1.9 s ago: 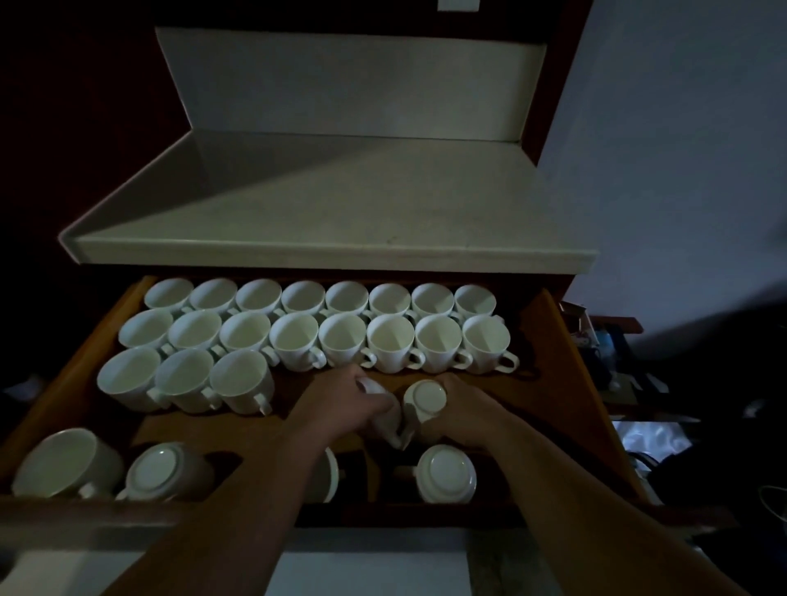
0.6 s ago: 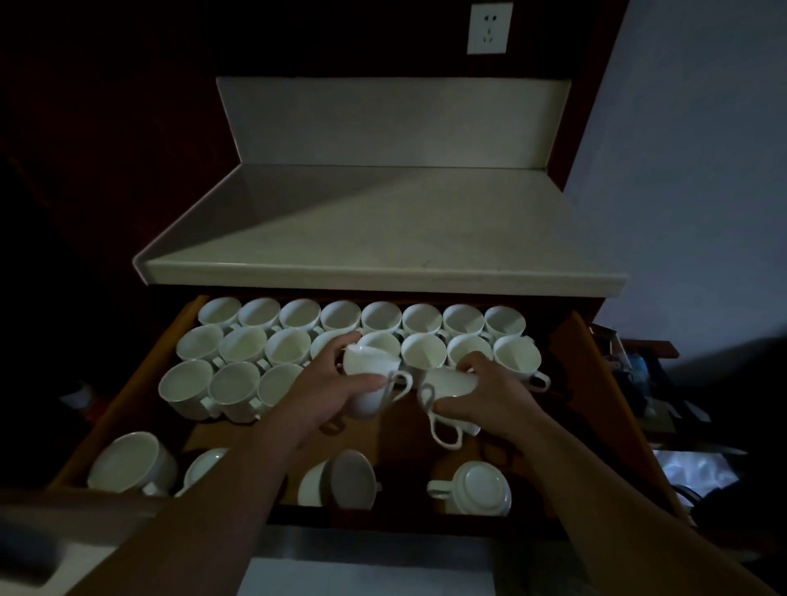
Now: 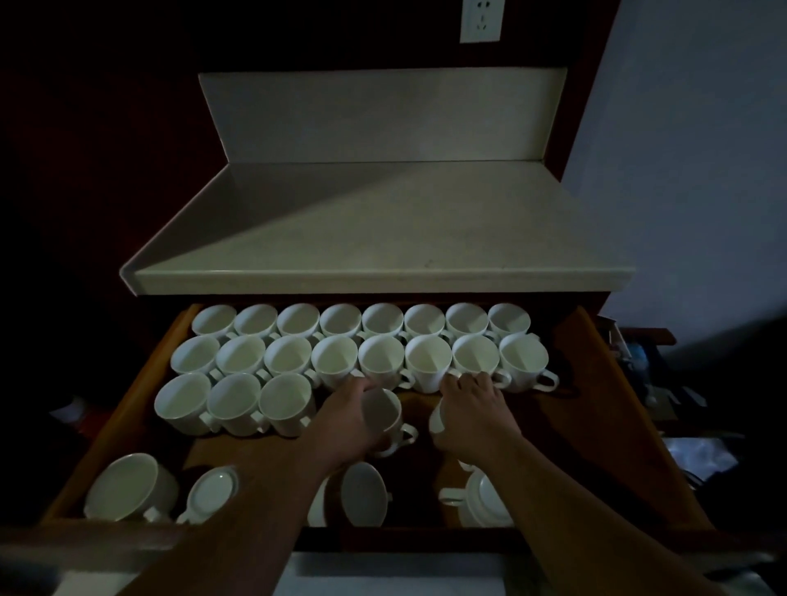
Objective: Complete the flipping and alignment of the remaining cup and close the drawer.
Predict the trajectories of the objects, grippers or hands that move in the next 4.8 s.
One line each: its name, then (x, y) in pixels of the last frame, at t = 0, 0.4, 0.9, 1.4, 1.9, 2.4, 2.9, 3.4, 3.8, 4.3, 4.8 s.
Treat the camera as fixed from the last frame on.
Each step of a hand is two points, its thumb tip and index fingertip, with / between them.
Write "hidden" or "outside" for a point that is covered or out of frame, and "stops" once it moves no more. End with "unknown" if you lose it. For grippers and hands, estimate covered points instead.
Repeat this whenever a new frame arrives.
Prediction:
white cup: (382, 419) (386, 422) (365, 414) (340, 399) stops
white cup: (444, 424) (438, 417) (410, 414) (384, 400) (381, 401) (382, 402) (388, 398) stops
white cup: (349, 496) (349, 496) (349, 496) (349, 496) (349, 496) (349, 496) (354, 494) (411, 476) (438, 476) (436, 487) (436, 487)
white cup: (483, 500) (483, 500) (483, 500) (483, 500) (483, 500) (483, 500) (495, 496) (506, 458) (501, 445) (496, 409) (474, 388)
left hand: (399, 442)/(380, 389) (397, 445)/(384, 380) (375, 439)/(369, 426) (333, 421)/(341, 422) (298, 422)/(312, 377) (308, 422)/(316, 384) (350, 504)/(349, 503) (384, 474)/(400, 456) (416, 476)/(438, 448) (457, 427)/(459, 385) (492, 447)/(480, 337)
right hand: (434, 436)/(446, 386) (428, 445)/(448, 380) (403, 441)/(431, 387) (380, 422)/(408, 382) (372, 426)/(401, 377) (390, 419)/(415, 367) (461, 510)/(482, 491) (486, 408)/(495, 430) (488, 455)/(508, 422) (482, 434)/(502, 376) (459, 370)/(475, 383)

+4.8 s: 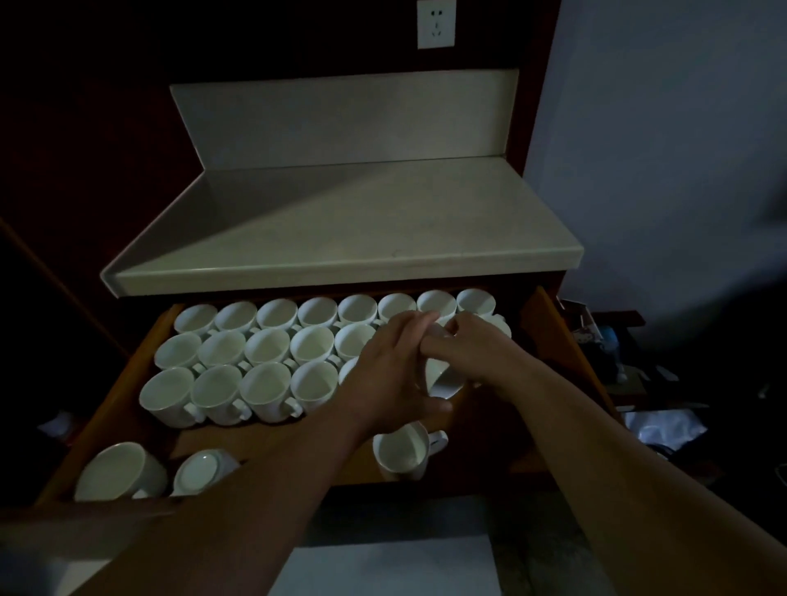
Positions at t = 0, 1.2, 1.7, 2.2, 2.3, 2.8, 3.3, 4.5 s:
white cup: (403, 450) (466, 385) (474, 377) (469, 375) (467, 374) (460, 373) stops
white cup: (443, 366) (406, 368) (435, 382) (431, 389) (432, 388) (423, 392) (415, 376) (411, 381)
left hand: (450, 408)/(435, 311) (429, 375)/(405, 343) (462, 395)/(425, 355) (445, 398)/(423, 356) (440, 402)/(424, 356) (418, 414)/(420, 402) (418, 395)/(419, 393) (354, 383)/(355, 365)
right hand: (416, 340)/(432, 351) (467, 409)/(468, 389) (466, 395)/(483, 351) (458, 398)/(479, 352) (458, 398)/(479, 352) (451, 399)/(475, 358) (455, 396)/(473, 357) (454, 388)/(472, 351)

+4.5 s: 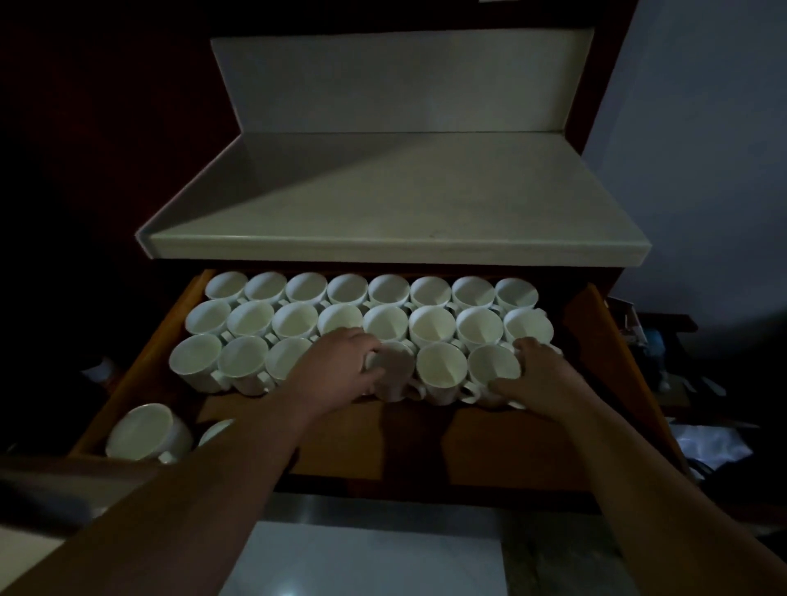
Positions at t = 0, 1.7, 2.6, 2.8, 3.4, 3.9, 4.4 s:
white cup: (215, 433) (247, 448) (282, 447) (275, 447) (262, 423) (415, 287) (591, 319)
white cup: (148, 435) (162, 435) (178, 432) stops
left hand: (381, 370)/(384, 351) (195, 449)/(202, 433) (203, 385)/(194, 385) (194, 376)/(185, 363) (215, 366)/(231, 338) (414, 326)/(430, 287) (590, 358)/(577, 283)
right hand: (487, 386)/(510, 348) (242, 451)/(268, 420) (274, 458)/(307, 432) (258, 461)/(297, 424) (263, 405)/(290, 401) (456, 284)/(445, 284) (579, 347)/(584, 309)

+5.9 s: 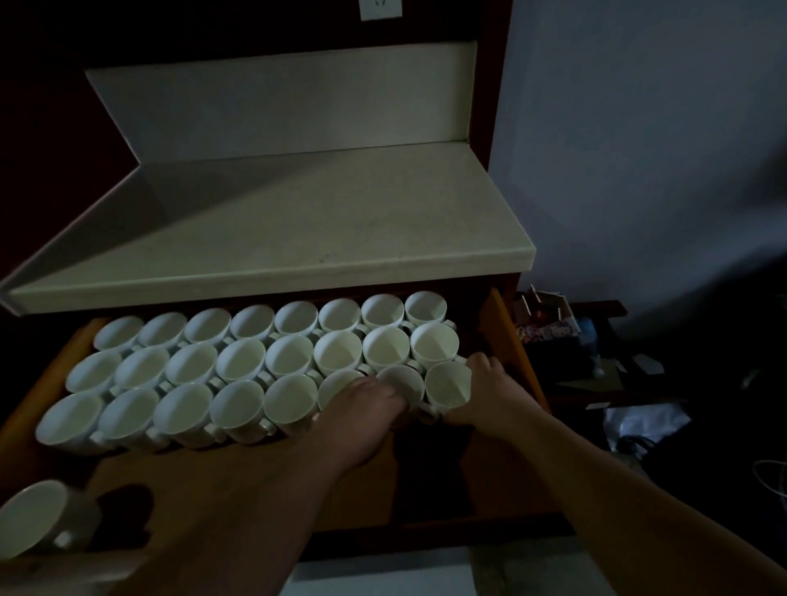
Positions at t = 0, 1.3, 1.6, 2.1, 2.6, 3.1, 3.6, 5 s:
white cup: (449, 388) (430, 393) stops
white cup: (47, 521) (34, 519) (40, 515) (53, 497) (37, 480) (2, 490) (19, 487) (6, 418)
wooden drawer: (283, 430) (283, 430) (283, 430) (283, 430) (283, 430) (283, 430) (283, 430) (268, 371)
left hand: (388, 412)/(401, 414) outside/(9, 493) outside/(21, 512) outside/(27, 477) outside outside outside (113, 451)/(100, 453)
right hand: (444, 417)/(467, 362) (13, 517)/(46, 499) outside/(35, 510) (58, 503)/(69, 512) (46, 487)/(54, 492) (57, 476)/(61, 488) (119, 489)/(140, 493) (228, 450)/(277, 424)

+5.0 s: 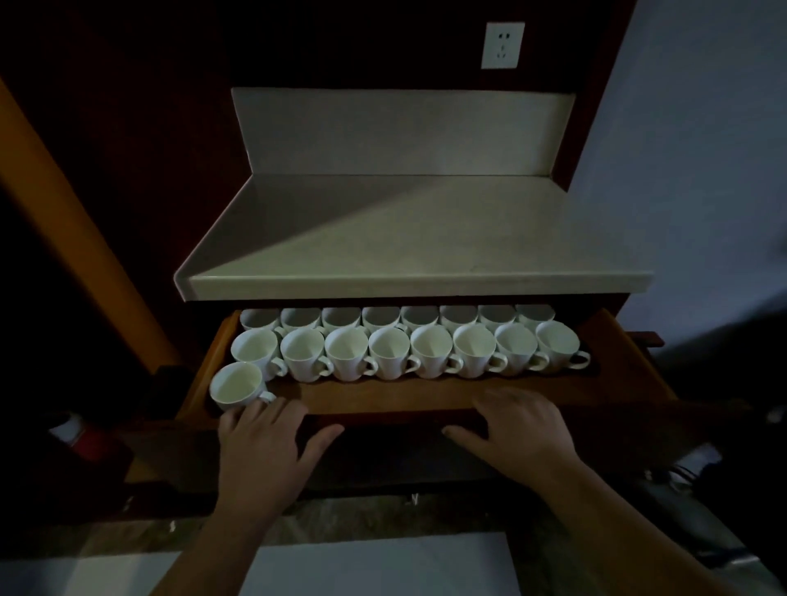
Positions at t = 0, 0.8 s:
wooden drawer: (421, 366) (415, 332)
left hand: (334, 423)/(305, 427) (330, 341)/(310, 335)
right hand: (445, 426)/(468, 409) (443, 339)/(459, 319)

